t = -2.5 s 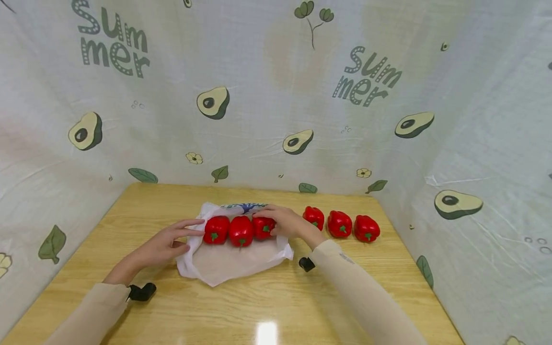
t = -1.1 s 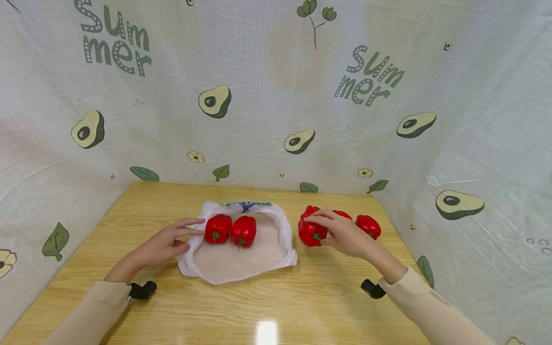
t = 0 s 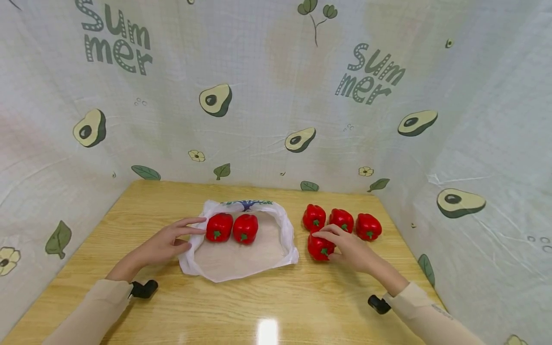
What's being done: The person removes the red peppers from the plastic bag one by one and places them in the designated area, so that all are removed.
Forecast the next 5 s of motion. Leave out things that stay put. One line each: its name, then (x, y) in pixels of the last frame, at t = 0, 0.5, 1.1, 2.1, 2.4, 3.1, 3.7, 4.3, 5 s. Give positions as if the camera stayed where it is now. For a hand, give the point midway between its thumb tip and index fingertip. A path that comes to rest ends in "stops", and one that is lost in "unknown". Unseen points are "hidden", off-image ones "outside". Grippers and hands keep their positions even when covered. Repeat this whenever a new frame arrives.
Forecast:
red bell pepper: (245, 229) (245, 229) (245, 229) (245, 229) (245, 229) (245, 229) (245, 230) (248, 232) (289, 224)
right hand: (324, 250) (323, 249) (325, 251) (292, 223) (269, 223) (245, 226) (239, 229) (244, 231) (287, 224)

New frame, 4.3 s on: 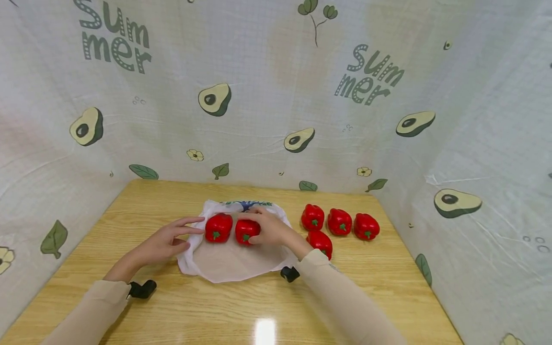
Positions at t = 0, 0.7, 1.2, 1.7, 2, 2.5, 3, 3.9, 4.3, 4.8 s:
red bell pepper: (248, 232) (289, 224) (337, 226) (352, 239) (352, 246) (350, 251) stops
right hand: (243, 231) (286, 224) (338, 227) (355, 240) (355, 247) (353, 253) (352, 253) (321, 235) (291, 225) (268, 216)

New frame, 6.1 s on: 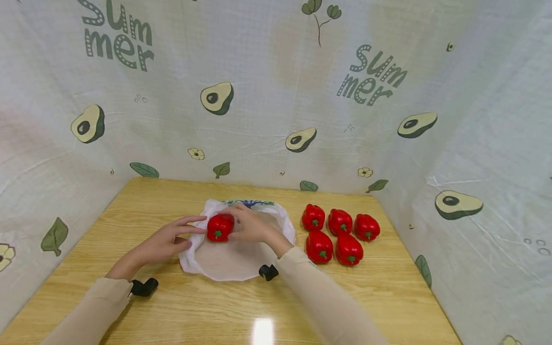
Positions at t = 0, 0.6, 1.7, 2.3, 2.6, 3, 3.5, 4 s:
red bell pepper: (221, 227) (220, 229) (245, 230) (305, 223) (332, 220) (353, 227) (372, 233) (379, 242)
right hand: (223, 226) (217, 228) (243, 230) (307, 224) (336, 222) (359, 228) (377, 236) (385, 244)

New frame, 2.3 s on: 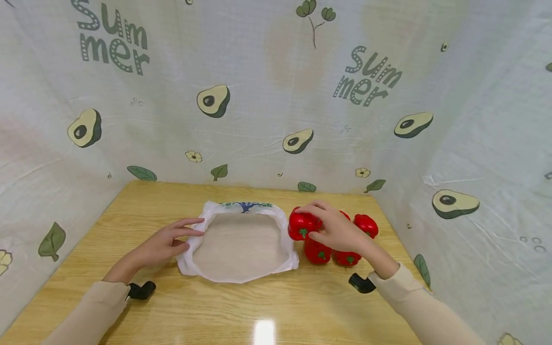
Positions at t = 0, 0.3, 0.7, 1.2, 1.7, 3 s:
red bell pepper: (303, 224) (329, 221) (350, 227) (369, 233) (377, 243) (375, 255)
right hand: (304, 225) (333, 223) (356, 228) (375, 236) (383, 244) (382, 257)

